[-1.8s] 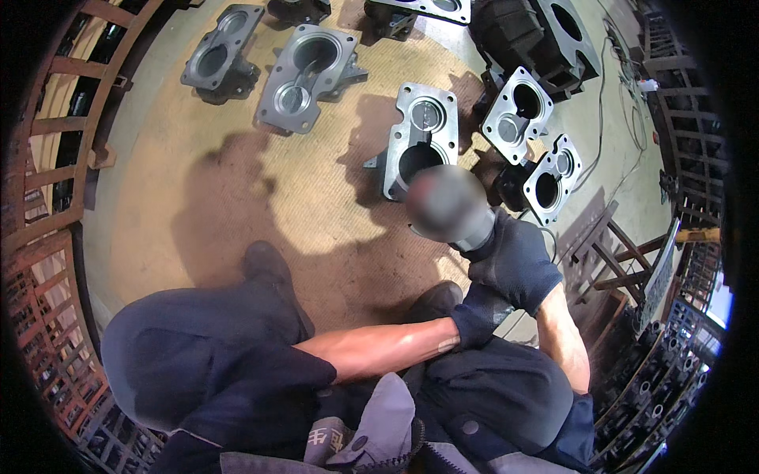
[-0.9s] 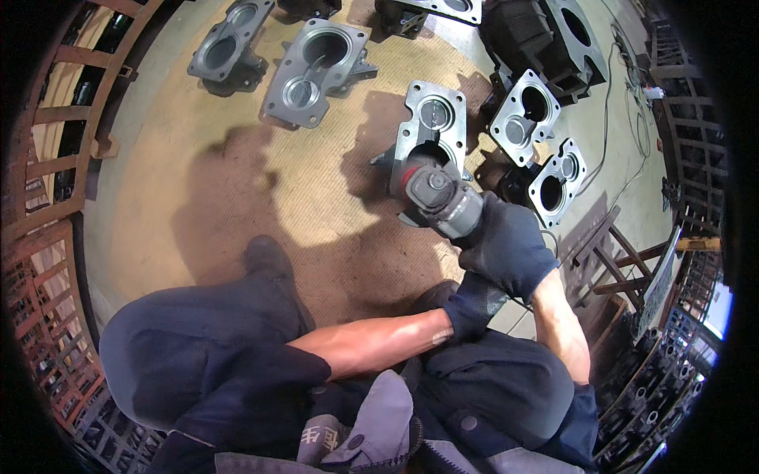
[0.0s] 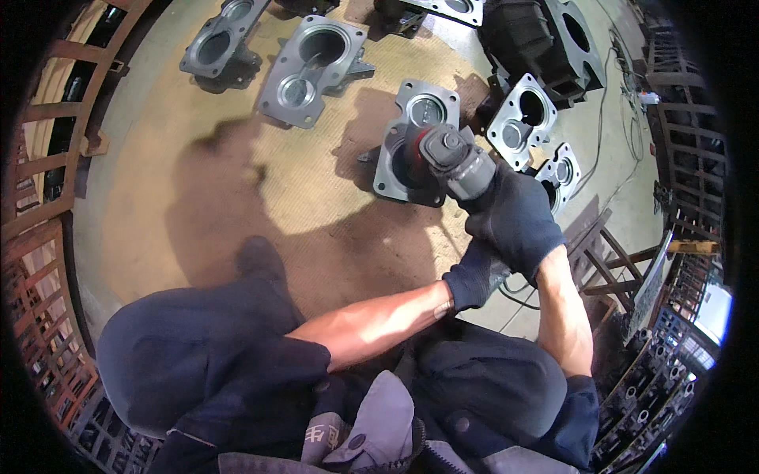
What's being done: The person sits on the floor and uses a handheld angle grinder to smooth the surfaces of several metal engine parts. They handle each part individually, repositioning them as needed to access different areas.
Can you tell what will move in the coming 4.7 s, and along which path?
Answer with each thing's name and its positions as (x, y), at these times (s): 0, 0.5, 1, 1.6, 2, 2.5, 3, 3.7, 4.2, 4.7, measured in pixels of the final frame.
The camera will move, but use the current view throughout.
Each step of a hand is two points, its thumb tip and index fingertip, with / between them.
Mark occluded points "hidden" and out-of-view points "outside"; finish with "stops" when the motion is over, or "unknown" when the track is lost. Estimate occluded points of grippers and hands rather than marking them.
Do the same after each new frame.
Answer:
gray angle grinder with red hub: (470, 174) (458, 212) (464, 210) (475, 231) (499, 165) (480, 241) (489, 184) (464, 194) (474, 127) (559, 94)
left hand: (507, 229)/(530, 218) (496, 265)/(504, 252) (508, 260)/(518, 246) (498, 266)/(509, 257) (532, 248)/(534, 229) (506, 305)/(515, 294) (518, 251)/(526, 236) (502, 258)/(506, 248) (503, 215)/(506, 207) (538, 226)/(533, 205)
right hand: (474, 217)/(486, 186) (463, 245)/(473, 208) (472, 248)/(480, 215) (476, 263)/(491, 233) (498, 205)/(508, 180) (478, 273)/(493, 243) (486, 221)/(494, 191) (469, 230)/(479, 198) (485, 167)/(490, 153) (544, 136)/(542, 112)

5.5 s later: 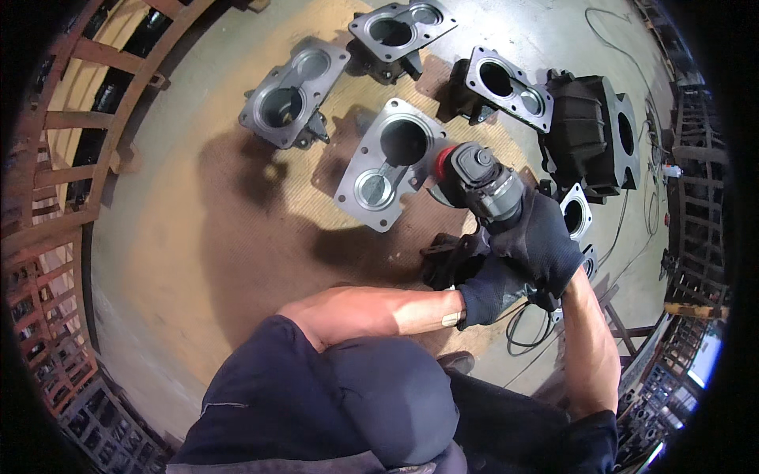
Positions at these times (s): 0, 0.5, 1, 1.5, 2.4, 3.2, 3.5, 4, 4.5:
gray angle grinder with red hub: (498, 197) (453, 231) (445, 248) (421, 157) (438, 234) (470, 139) (444, 122) (417, 154) (481, 135)
left hand: (536, 273)/(542, 256) (507, 301)/(522, 287) (509, 319)/(518, 300) (495, 255)/(509, 244) (509, 307)/(518, 295) (525, 226)/(531, 212) (505, 214)/(512, 196) (501, 245)/(507, 225) (538, 230)/(543, 214)
right hand: (494, 236)/(503, 204) (461, 268)/(470, 222) (449, 281)/(464, 242) (438, 203)/(442, 163) (447, 275)/(459, 235) (472, 182)/(476, 154) (455, 160)/(455, 137) (430, 201)/(437, 164) (481, 172)/(486, 154)

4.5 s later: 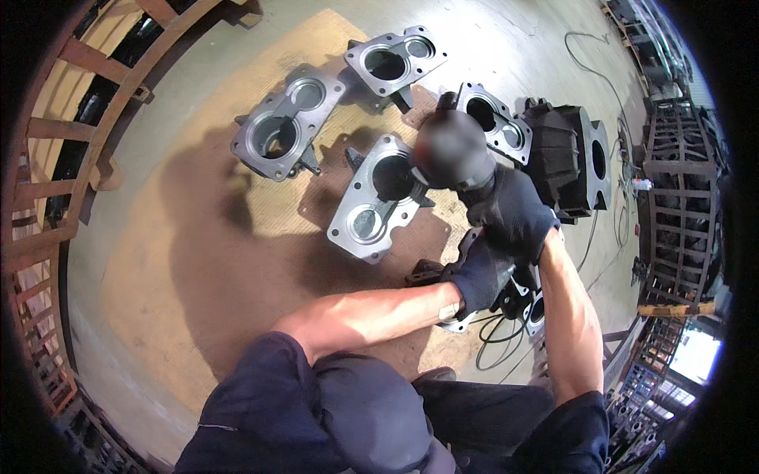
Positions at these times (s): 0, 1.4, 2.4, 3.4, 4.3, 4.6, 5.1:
gray angle grinder with red hub: (470, 171) (464, 229) (462, 217) (567, 180) (540, 176) (552, 183) (550, 180)
left hand: (518, 258)/(523, 242) (488, 315)/(497, 305) (504, 292)/(512, 284) (574, 266)/(569, 249) (565, 245)/(567, 233) (572, 250)/(575, 238) (570, 256)/(568, 239)
right hand: (470, 207)/(474, 189) (452, 271)/(466, 245) (459, 262)/(470, 235) (559, 213)/(560, 197) (546, 208)/(550, 188) stops

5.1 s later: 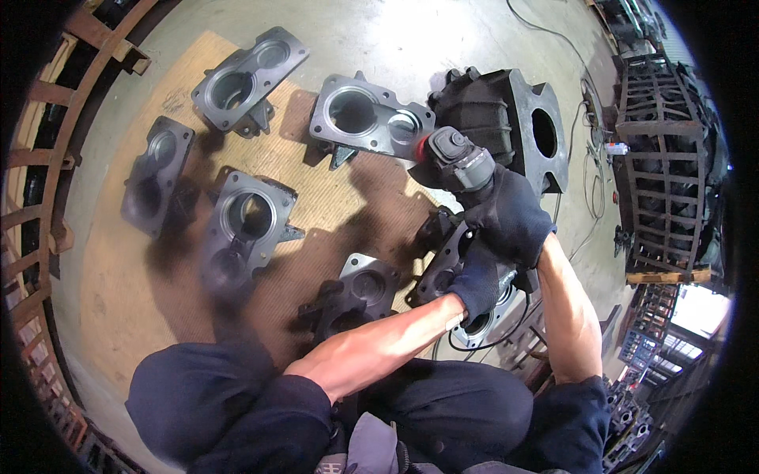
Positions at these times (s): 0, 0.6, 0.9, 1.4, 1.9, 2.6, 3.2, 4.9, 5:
gray angle grinder with red hub: (472, 169) (476, 182) (432, 162) (417, 159) (424, 155) (387, 135) (394, 118) (458, 170) (463, 169)
left hand: (509, 258)/(509, 235) (511, 267)/(513, 249) (479, 257)/(481, 230) (486, 245)/(489, 227) (481, 235)/(485, 217) (444, 215)/(445, 194) (447, 183)/(455, 170) (489, 259)/(489, 236) (496, 257)/(497, 236)
right hand: (463, 212)/(474, 184) (467, 213)/(475, 191) (441, 198)/(446, 172) (428, 198)/(432, 168) (427, 194)/(429, 166) (395, 173)/(397, 146) (392, 150)/(403, 127) (453, 203)/(460, 176) (459, 202)/(464, 176)

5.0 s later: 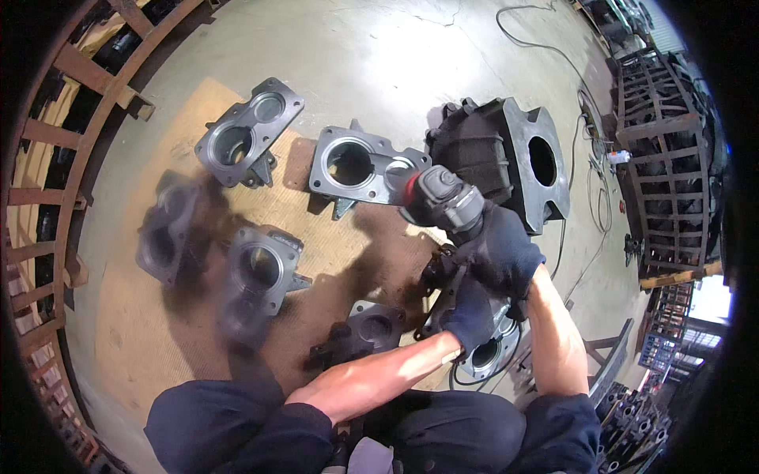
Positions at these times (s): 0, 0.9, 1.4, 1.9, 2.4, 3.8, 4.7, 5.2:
gray angle grinder with red hub: (461, 207) (465, 173) (469, 216) (459, 177) (427, 155) (433, 175) (464, 178) (436, 218)
left hand: (499, 290)/(500, 268) (508, 253)/(507, 236) (506, 300)/(507, 281) (502, 257)/(502, 243) (482, 223)/(492, 212) (477, 259)/(477, 240) (503, 255)/(501, 240) (474, 294)/(484, 281)
right hand: (457, 245)/(462, 216) (466, 213)/(463, 193) (464, 250)/(465, 226) (458, 220)/(459, 200) (423, 195)/(426, 171) (433, 221)/(434, 193) (463, 217)/(467, 202) (433, 259)/(433, 233)

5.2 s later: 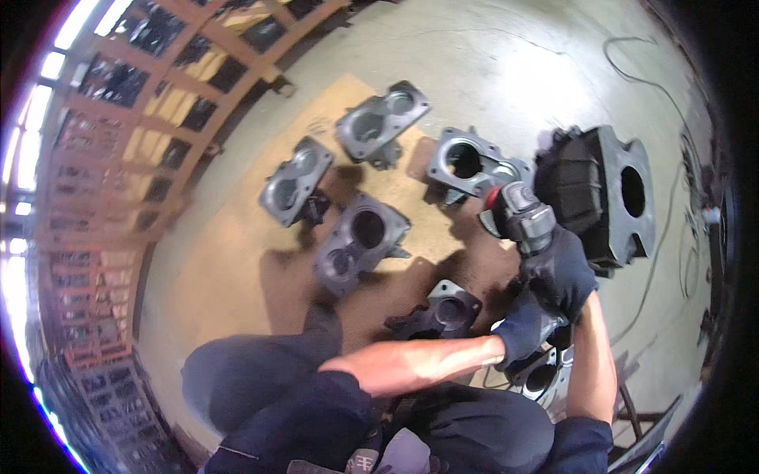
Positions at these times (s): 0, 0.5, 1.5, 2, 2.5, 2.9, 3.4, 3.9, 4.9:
gray angle grinder with red hub: (535, 228) (548, 164) (368, 159) (361, 140) (363, 139) (365, 134) (356, 143) (344, 154) (313, 201)
left hand: (552, 315)/(565, 306) (546, 290)/(540, 263) (408, 261)/(415, 228) (416, 216)/(423, 188) (423, 215)/(429, 187) (419, 203)/(427, 183) (415, 217)/(417, 203) (397, 221)/(406, 206) (361, 268)/(373, 256)
right hand: (523, 258)/(528, 237) (528, 224)/(532, 206) (360, 205)/(357, 191) (341, 167)/(359, 159) (347, 169)/(356, 154) (355, 171)/(367, 153) (344, 178)/(353, 156) (338, 188)/(347, 162) (311, 230)/(322, 203)

